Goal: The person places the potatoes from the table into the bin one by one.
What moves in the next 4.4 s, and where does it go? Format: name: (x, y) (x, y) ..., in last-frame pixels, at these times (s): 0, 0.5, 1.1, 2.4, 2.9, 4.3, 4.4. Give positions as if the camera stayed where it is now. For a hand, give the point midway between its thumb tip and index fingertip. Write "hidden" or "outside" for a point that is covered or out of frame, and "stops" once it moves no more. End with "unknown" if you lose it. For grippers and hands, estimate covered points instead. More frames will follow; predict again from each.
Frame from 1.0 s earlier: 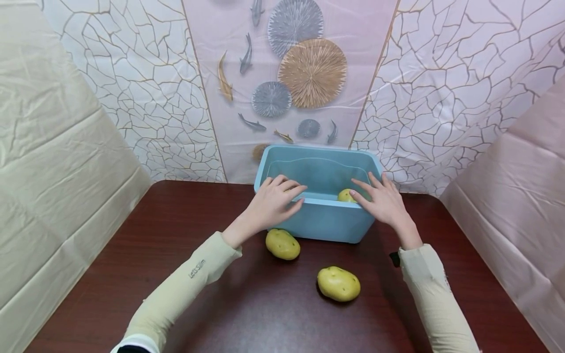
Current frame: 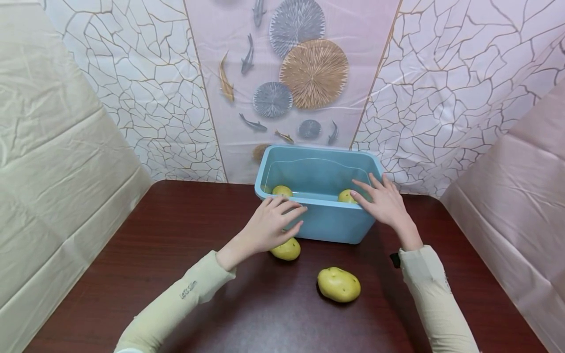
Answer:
left hand: (309, 215) (307, 229) (304, 245) (300, 258) stops

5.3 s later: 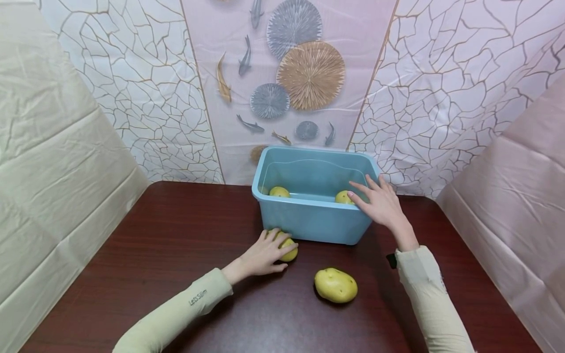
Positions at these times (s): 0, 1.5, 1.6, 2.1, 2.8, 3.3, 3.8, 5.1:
yellow potato: (282, 246) (285, 251) (285, 251) (285, 251) (286, 253) (286, 254) (287, 257) (290, 253)

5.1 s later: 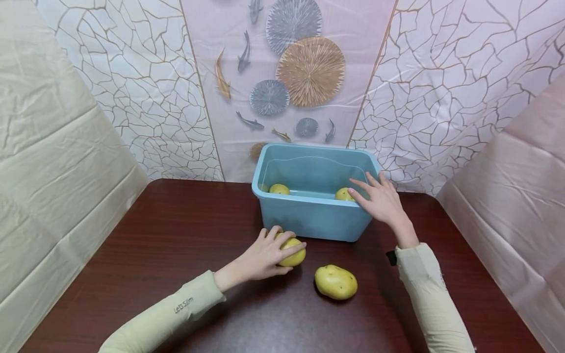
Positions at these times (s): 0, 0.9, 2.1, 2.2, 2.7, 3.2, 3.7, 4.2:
yellow potato: (290, 251) (289, 237) (289, 221) (289, 220) (291, 211) (294, 203) (295, 194) (296, 187)
left hand: (304, 256) (303, 243) (304, 226) (304, 224) (305, 216) (308, 207) (310, 198) (311, 190)

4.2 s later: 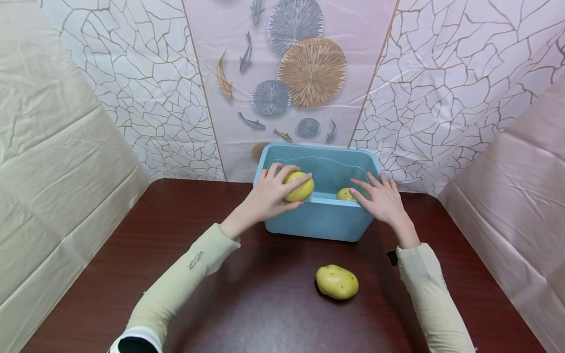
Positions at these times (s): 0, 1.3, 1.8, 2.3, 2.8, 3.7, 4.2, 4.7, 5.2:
yellow potato: (298, 186) (299, 172) (300, 167) (301, 162) (302, 160) (303, 159) (295, 184) (312, 196) (312, 196)
left hand: (313, 190) (314, 175) (316, 170) (315, 165) (316, 163) (317, 161) (320, 160) (319, 163) (321, 166)

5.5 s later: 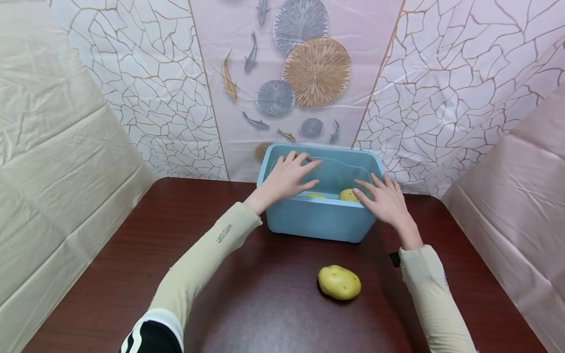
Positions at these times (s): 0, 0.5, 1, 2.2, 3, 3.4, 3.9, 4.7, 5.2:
left hand: (325, 172) (323, 182) (324, 193) (327, 221) (331, 241) (337, 253) (344, 262) (351, 271) (352, 277)

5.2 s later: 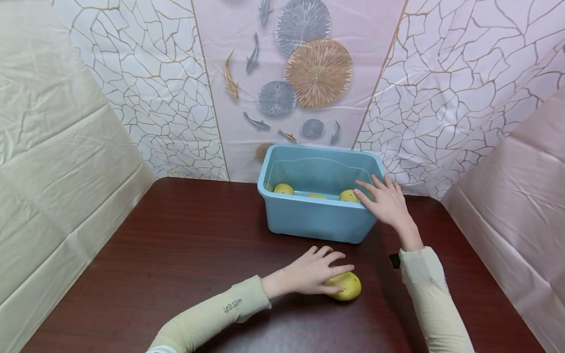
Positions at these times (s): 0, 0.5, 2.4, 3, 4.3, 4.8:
yellow potato: (340, 283) (340, 283) (342, 284) (341, 285) (334, 273) (330, 269)
left hand: (353, 278) (353, 280) (355, 291) (354, 292) (346, 279) (342, 275)

